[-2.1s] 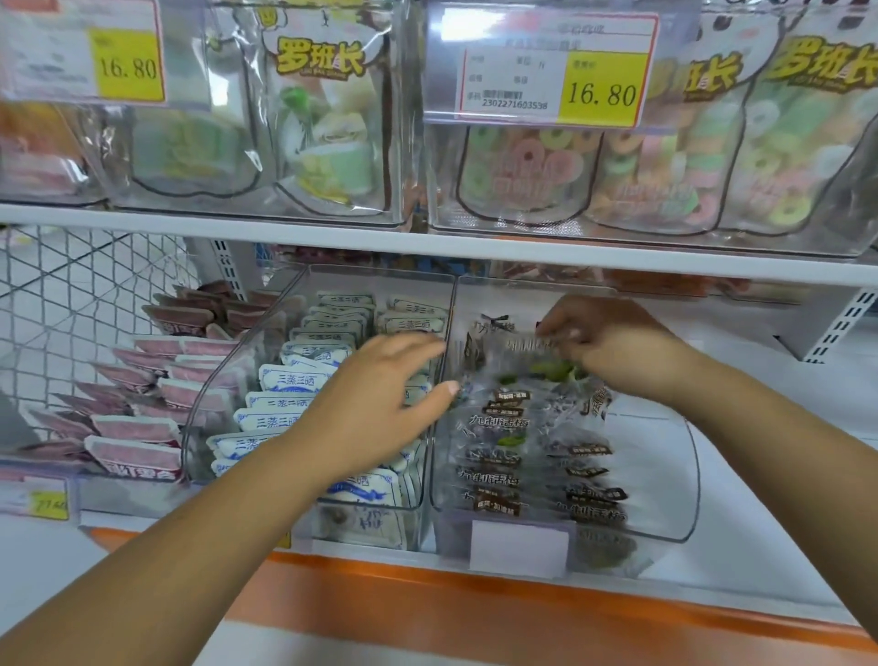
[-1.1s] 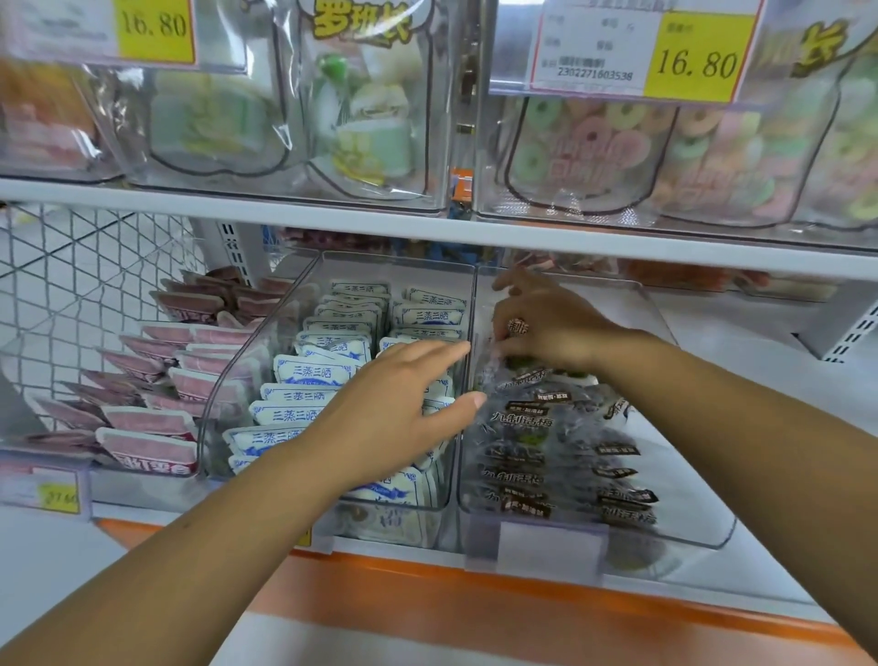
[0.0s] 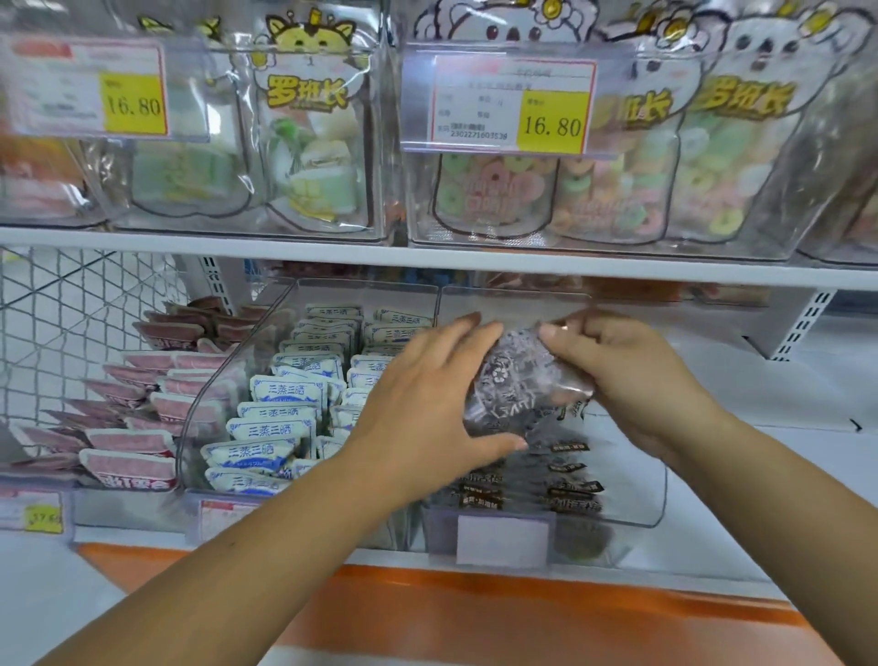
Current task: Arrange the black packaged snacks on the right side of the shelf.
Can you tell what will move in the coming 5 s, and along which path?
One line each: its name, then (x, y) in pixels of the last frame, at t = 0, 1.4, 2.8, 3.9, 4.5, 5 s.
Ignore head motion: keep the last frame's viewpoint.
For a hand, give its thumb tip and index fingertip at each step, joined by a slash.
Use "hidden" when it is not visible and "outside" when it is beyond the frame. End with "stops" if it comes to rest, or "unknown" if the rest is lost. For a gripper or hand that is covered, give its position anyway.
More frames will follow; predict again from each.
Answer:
clear and black plum snack packet: (521, 380) (479, 380) hidden hidden hidden hidden
clear and black plum snack packet: hidden hidden (546, 401) (559, 436) stops
left hand: (526, 431)/(500, 310) (450, 396)/(455, 362) (486, 392)/(531, 351) (531, 433)/(565, 420) (528, 437)/(562, 425) (535, 432)/(563, 420)
right hand: (536, 334)/(537, 350) (468, 360)/(469, 363) (557, 395)/(571, 392) (545, 375)/(523, 381) (541, 421)/(504, 396) (542, 417)/(529, 395)

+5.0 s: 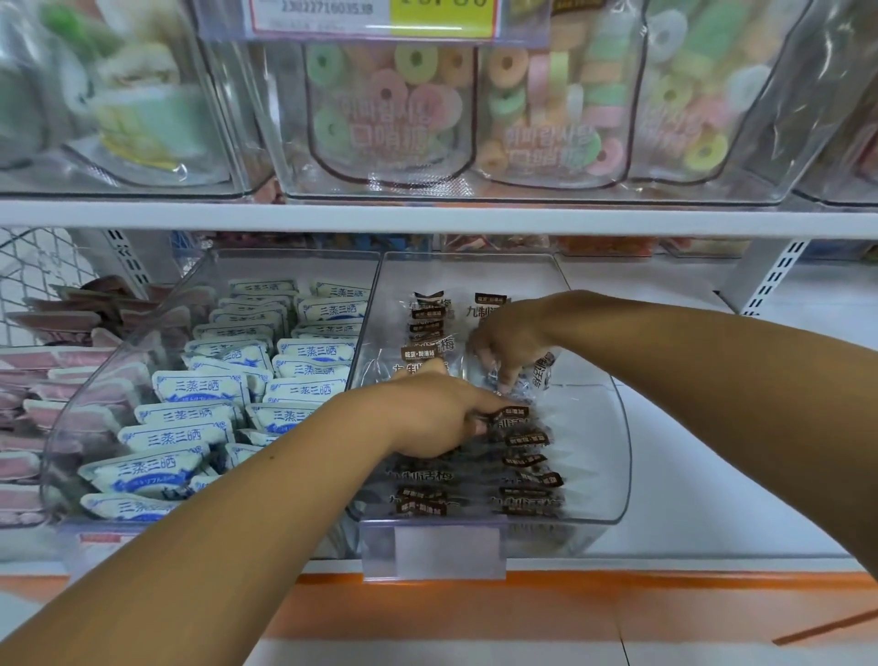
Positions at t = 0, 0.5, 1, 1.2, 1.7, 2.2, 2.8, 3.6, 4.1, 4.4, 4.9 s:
clear and black plum snack packet: (512, 416) (521, 399) hidden hidden hidden hidden hidden hidden hidden hidden hidden
clear and black plum snack packet: (519, 371) (528, 356) (525, 373) (545, 360) (542, 381) (501, 351) (505, 375) (521, 398) stops
clear and black plum snack packet: hidden hidden hidden hidden hidden hidden hidden (516, 340) (489, 346) (523, 343) (515, 345)
left hand: (490, 415)/(522, 399) (496, 405)/(497, 381) (508, 397)/(499, 343) (503, 384)/(498, 372) (516, 398)/(489, 330) (501, 350)/(473, 317) (488, 406)/(480, 362) (491, 400)/(468, 365) (470, 350)/(466, 323) (500, 312)/(482, 297) (493, 372)/(485, 325)
right hand: (501, 395)/(488, 370) (505, 357)/(484, 346) (511, 368)/(493, 352) (524, 346)/(505, 320) (520, 372)/(497, 311) (516, 349)/(526, 303) (509, 344)/(481, 347) (523, 322)/(525, 316) (518, 354)/(507, 264) (531, 343)/(521, 325) (538, 328)/(531, 293)

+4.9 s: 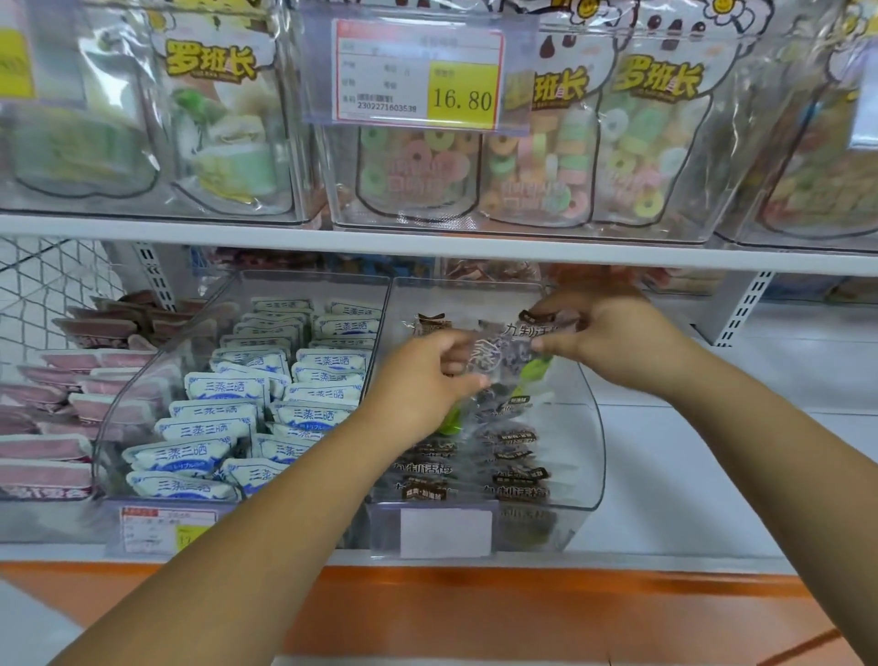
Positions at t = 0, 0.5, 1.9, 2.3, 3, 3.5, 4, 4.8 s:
clear and black plum snack packet: (508, 357) (493, 396) (504, 372) hidden hidden hidden hidden hidden
left hand: (488, 380)/(482, 340) (478, 427)/(465, 400) (495, 400)/(475, 385) (431, 415)/(456, 399) (418, 490)/(439, 444) (419, 449)/(433, 431) (403, 390)/(399, 352) (370, 398)/(387, 346)
right hand: (527, 342)/(521, 313) (514, 424)/(475, 386) (508, 362)/(508, 350) (509, 410)/(510, 368) (523, 418)/(511, 414) (514, 467)/(480, 417) (448, 429)/(445, 389) (422, 383)/(420, 359)

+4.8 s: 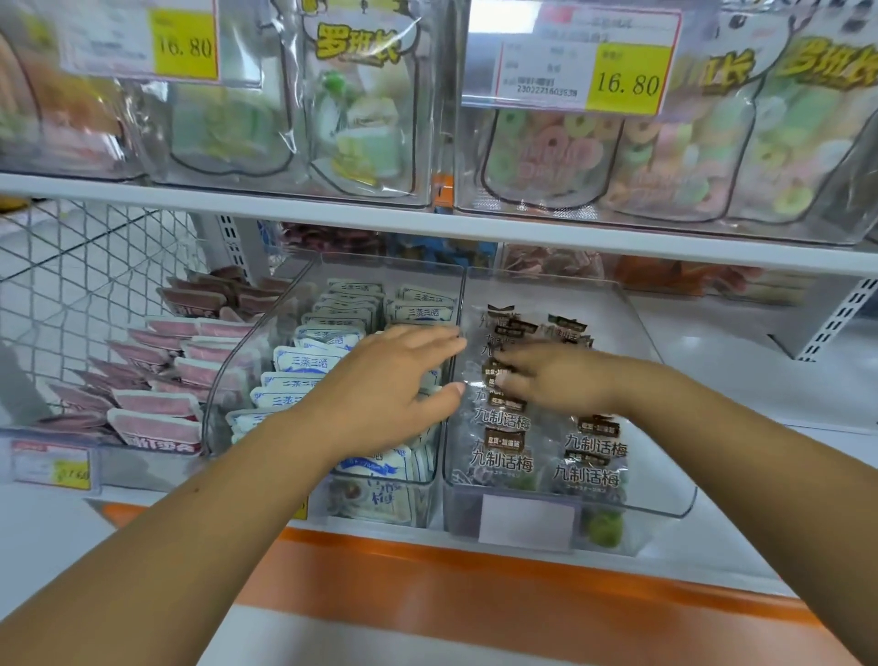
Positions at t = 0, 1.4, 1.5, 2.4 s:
left hand: (461, 383)/(469, 333) (504, 329)/(521, 324) (489, 315)/(519, 322) (509, 422)/(513, 362)
right hand: (497, 373)/(492, 350) (559, 334)/(547, 329) (554, 353)/(545, 339) (558, 425)/(555, 352)

